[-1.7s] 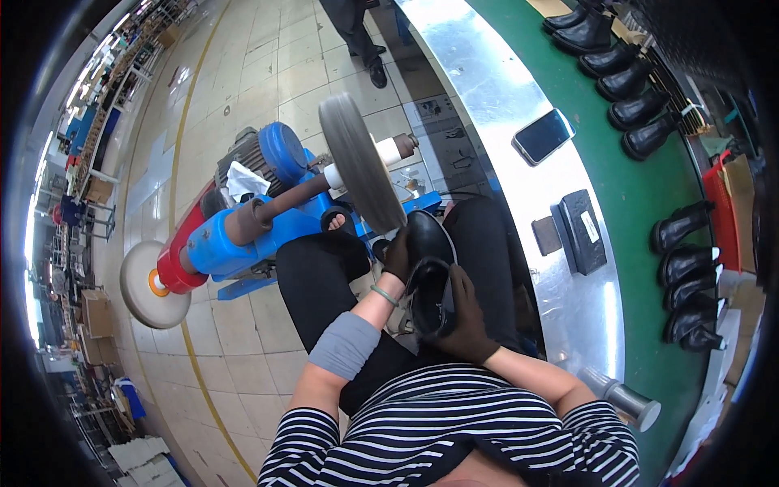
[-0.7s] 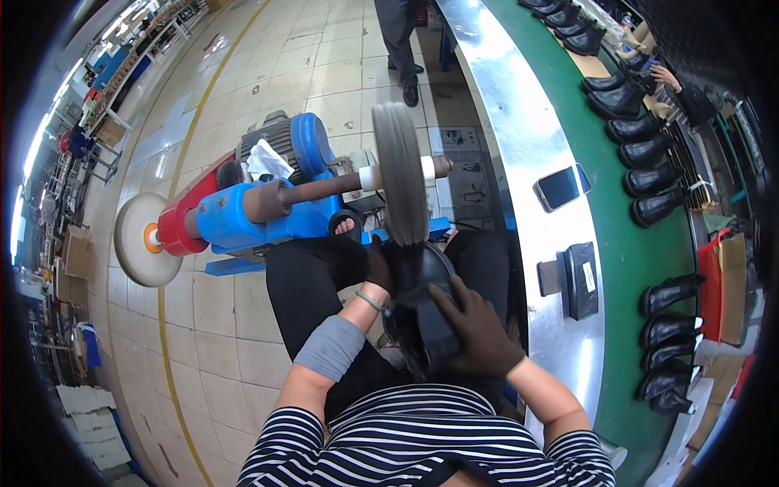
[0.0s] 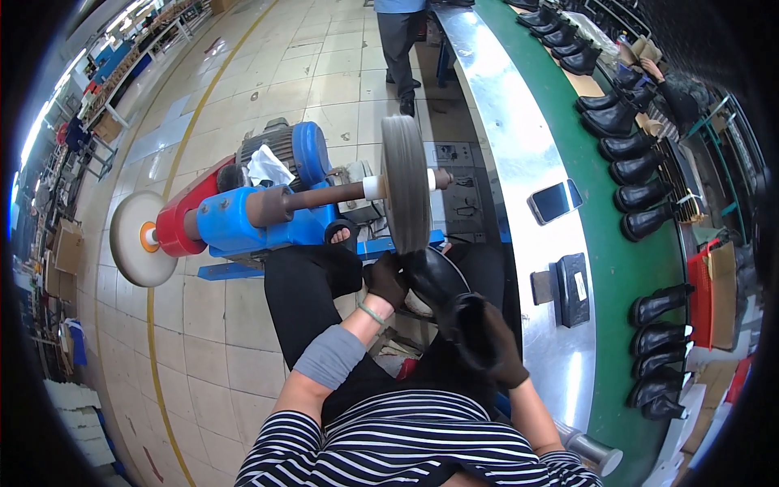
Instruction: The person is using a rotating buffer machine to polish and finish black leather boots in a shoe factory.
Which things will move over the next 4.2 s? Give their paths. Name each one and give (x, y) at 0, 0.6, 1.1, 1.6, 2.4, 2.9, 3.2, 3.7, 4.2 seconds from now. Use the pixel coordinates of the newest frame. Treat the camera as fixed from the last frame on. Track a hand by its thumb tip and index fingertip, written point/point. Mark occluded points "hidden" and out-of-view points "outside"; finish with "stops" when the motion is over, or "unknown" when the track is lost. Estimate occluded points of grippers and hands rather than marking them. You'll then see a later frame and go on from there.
black leather ankle boot: (448, 298) (417, 305) (416, 262) (402, 276) (404, 319) (411, 296) (408, 285) (417, 294) (417, 289)
left hand: (401, 257)/(413, 252) (402, 286)/(421, 290) (417, 277)/(421, 259) (377, 251)/(400, 248) (394, 295)/(401, 291) (386, 273)/(402, 271) (381, 260)/(392, 255) (391, 285)/(405, 276) (392, 277)/(405, 271)
right hand: (464, 353)/(478, 304) (450, 300)/(450, 280) (425, 245)/(424, 239) (428, 222)/(408, 229) (404, 290)/(393, 284) (444, 241)/(439, 228) (423, 213)/(405, 218) (425, 232)/(416, 216) (430, 229)/(423, 216)

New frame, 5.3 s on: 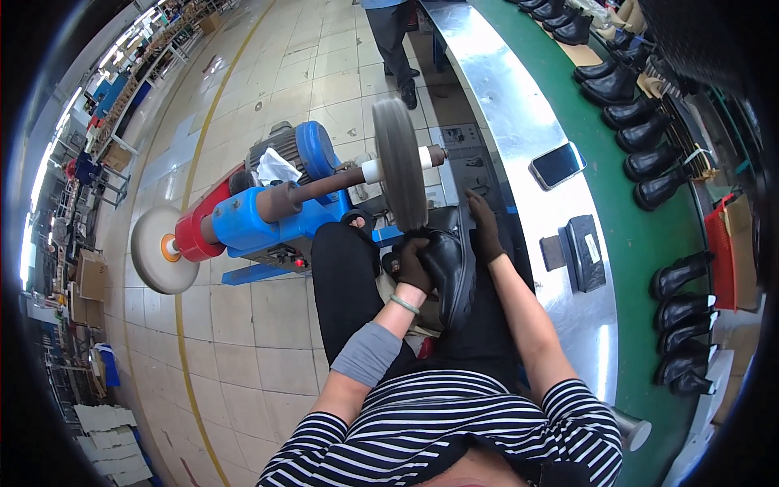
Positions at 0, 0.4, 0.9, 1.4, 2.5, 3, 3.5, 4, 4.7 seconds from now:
black leather ankle boot: (446, 258) (477, 272) (444, 248) (431, 252) (404, 252) (442, 267) (464, 248) (663, 225) (677, 252)
left hand: (425, 241)/(434, 237) (431, 263)/(440, 257) (446, 228)/(456, 214) (418, 227)/(430, 216) (361, 234)/(379, 224) (407, 245)/(420, 242) (387, 214)/(400, 203) (514, 291)/(532, 256) (452, 264)/(457, 266)
right hand: (465, 208)/(465, 192) (480, 260)/(509, 207) (452, 311)/(455, 259) (466, 296)/(454, 261) (433, 274)/(414, 265) (458, 312)/(470, 273) (467, 309)/(503, 262) (647, 261)/(633, 234) (654, 209)/(636, 209)

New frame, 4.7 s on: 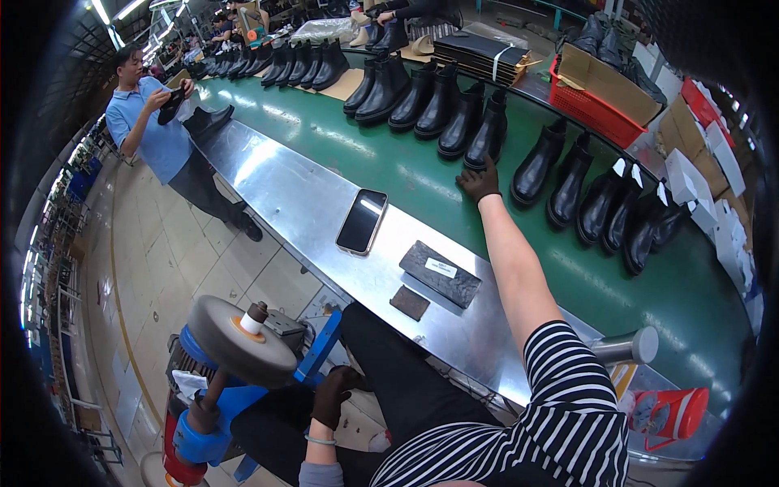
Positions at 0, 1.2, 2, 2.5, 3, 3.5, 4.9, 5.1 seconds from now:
black leather ankle boot: (487, 131) (347, 392) (321, 389) (328, 396) (324, 394) (315, 394) (324, 370) (329, 391)
left hand: (343, 375)/(352, 369) (324, 365)/(335, 353) (293, 370)/(299, 356) (294, 373)/(301, 357) (298, 375)/(300, 360) (290, 367)/(295, 354) (276, 364)/(284, 345) (290, 372)/(305, 355)
right hand: (489, 154)/(477, 168) (316, 352)/(309, 337) (307, 309)/(290, 336) (300, 320)/(291, 343) (289, 327)/(284, 343) (285, 317)/(276, 330) (363, 362)/(353, 363) (384, 397)/(368, 373)

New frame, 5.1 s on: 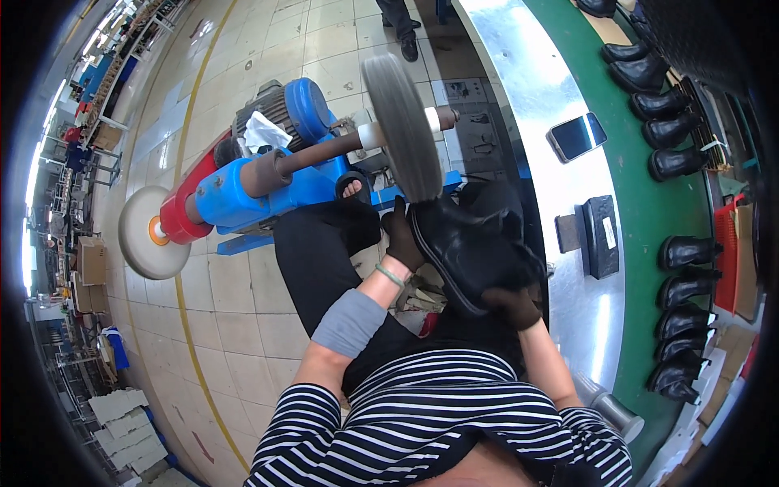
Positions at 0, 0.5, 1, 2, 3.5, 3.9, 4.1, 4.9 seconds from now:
black leather ankle boot: (472, 253) (400, 238) (437, 274) (436, 228) (421, 230) (424, 237) (436, 240) (455, 228)
left hand: (404, 195)/(434, 192) (393, 191)/(414, 187) (403, 203)/(417, 197) (417, 200)/(439, 202) (397, 206)/(413, 201) (401, 220)/(418, 214) (414, 235)/(438, 230) (440, 218)/(453, 215)
right hand: (484, 292)/(486, 258) (434, 269)/(410, 212) (468, 324)/(452, 269) (444, 190)/(431, 191) (437, 162)/(417, 176) (429, 174)/(423, 163) (430, 180)/(419, 164) (472, 184)/(470, 161)

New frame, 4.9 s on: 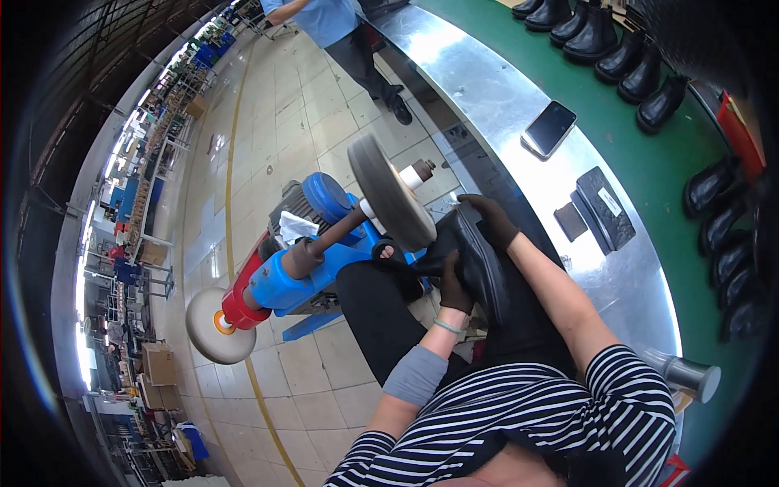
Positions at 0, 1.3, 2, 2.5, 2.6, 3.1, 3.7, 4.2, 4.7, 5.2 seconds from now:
black leather ankle boot: (470, 258) (435, 259) (456, 257) (434, 256) (429, 258) (451, 258) (418, 267) (453, 276) (607, 165) (699, 151)
left hand: (453, 254)/(466, 248) (438, 237)/(451, 229) (467, 251)/(458, 247) (423, 236)/(423, 234) (417, 237)/(418, 235) (450, 230)/(448, 228) (425, 246)/(419, 244) (443, 251)/(441, 243) (413, 249)/(434, 203) (483, 254)/(487, 245)
right hand: (471, 215)/(463, 196) (436, 279)/(424, 233) (499, 286)/(482, 264) (475, 267)/(449, 251) (471, 266)/(443, 252) (492, 271)/(471, 252) (463, 272)/(436, 261) (496, 306)/(488, 269) (619, 222)/(586, 194) (682, 167)/(675, 169)

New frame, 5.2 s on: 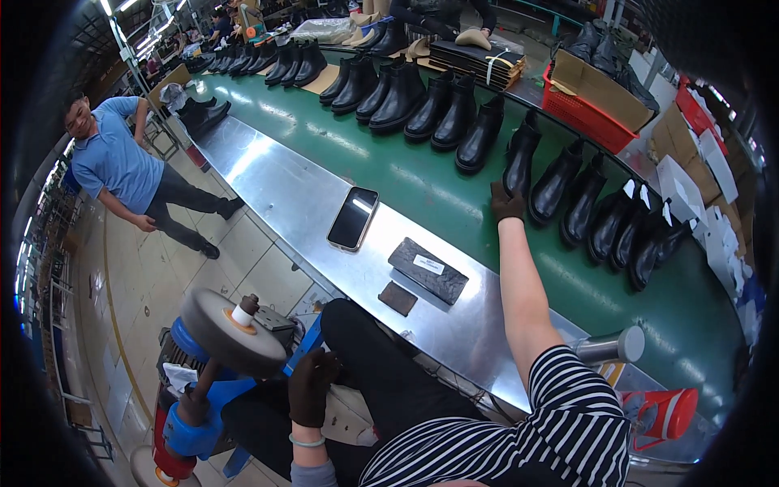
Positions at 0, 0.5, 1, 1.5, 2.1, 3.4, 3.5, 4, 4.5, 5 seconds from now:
black leather ankle boot: (480, 136) (482, 133) (469, 147) (340, 379) (313, 391) (293, 397) (292, 398) (308, 390) (291, 396) (329, 419)
left hand: (320, 365)/(325, 353) (322, 359)/(335, 356) (323, 355)/(333, 348) (310, 348)/(326, 337) (297, 371)/(308, 359) (255, 375)/(262, 362) (254, 375)/(261, 362) (270, 379)/(278, 366) (258, 374)/(266, 363) (301, 367)/(314, 360)
right hand: (509, 179)/(504, 183) (480, 146)/(472, 154) (503, 179)/(494, 176) (305, 333)/(317, 319) (282, 326)/(279, 343) (271, 314)/(266, 318) (267, 317)/(261, 325) (293, 303)/(280, 313) (263, 316)/(255, 331) (324, 374)/(309, 346)

